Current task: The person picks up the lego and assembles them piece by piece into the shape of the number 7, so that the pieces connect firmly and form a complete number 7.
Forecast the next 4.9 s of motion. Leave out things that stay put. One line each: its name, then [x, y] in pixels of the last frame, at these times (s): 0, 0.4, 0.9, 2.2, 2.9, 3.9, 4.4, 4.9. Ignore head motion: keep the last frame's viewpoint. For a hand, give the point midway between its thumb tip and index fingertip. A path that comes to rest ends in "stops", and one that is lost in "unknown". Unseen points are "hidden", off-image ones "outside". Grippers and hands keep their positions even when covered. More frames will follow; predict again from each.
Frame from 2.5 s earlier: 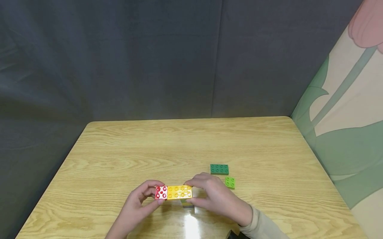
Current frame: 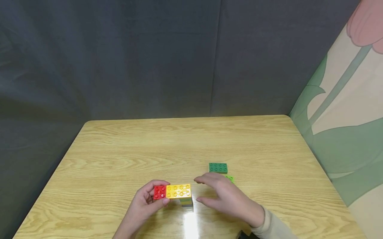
right hand: [200, 190] [210, 186] [220, 181] [229, 166] [228, 166] stops

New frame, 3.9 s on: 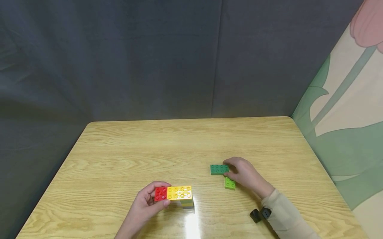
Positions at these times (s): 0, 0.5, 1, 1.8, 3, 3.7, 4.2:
dark green 2x4 lego brick: [220, 169] [219, 169] [220, 169] [220, 167] [206, 172] [193, 177] [182, 182]
right hand: [228, 169] [227, 169] [227, 170] [228, 168] [216, 172] [203, 178] [192, 183]

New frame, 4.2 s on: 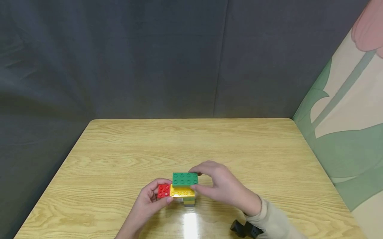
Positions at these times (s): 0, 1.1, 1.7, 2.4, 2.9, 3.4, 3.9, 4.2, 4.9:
lego stack with red and yellow bricks: [180, 193] [187, 190] [187, 191] [187, 192] [188, 193] [189, 192] stops
dark green 2x4 lego brick: [185, 179] [172, 187] [170, 188] [169, 188] [170, 189] [171, 190] stops
right hand: [194, 181] [180, 188] [178, 190] [178, 190] [179, 191] [179, 192] [181, 193] stops

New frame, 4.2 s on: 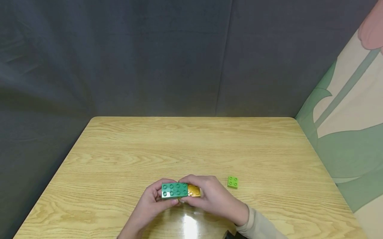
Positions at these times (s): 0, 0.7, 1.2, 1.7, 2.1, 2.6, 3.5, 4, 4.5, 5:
left hand: [182, 194] [175, 185] [177, 186] stops
right hand: [183, 192] [184, 193] [184, 192] [184, 192] [186, 191] [186, 191] [187, 191] [187, 191] [192, 190] [210, 186]

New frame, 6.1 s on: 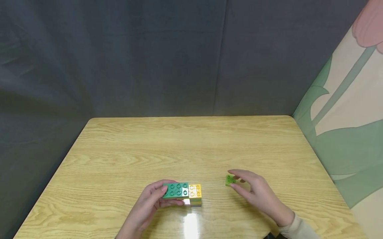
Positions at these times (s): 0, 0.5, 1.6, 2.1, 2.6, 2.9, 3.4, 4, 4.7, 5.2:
lime green 2x2 lego brick: [230, 180] [230, 180] [230, 180] [231, 181] [231, 181] [231, 181] [231, 181] [228, 179] [223, 179] [216, 181]
right hand: [234, 179] [236, 177] [237, 177] [235, 179] [235, 181] [236, 180] [235, 180] [233, 179] [228, 180] [221, 181]

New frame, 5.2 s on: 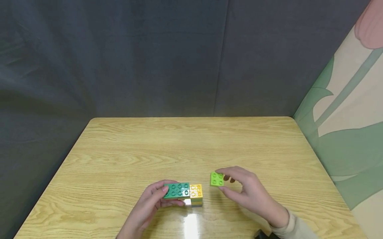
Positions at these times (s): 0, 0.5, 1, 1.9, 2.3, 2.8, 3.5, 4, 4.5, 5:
lime green 2x2 lego brick: [217, 179] [210, 181] [204, 184] [198, 187] stops
right hand: [222, 180] [215, 182] [209, 185] [202, 189] stops

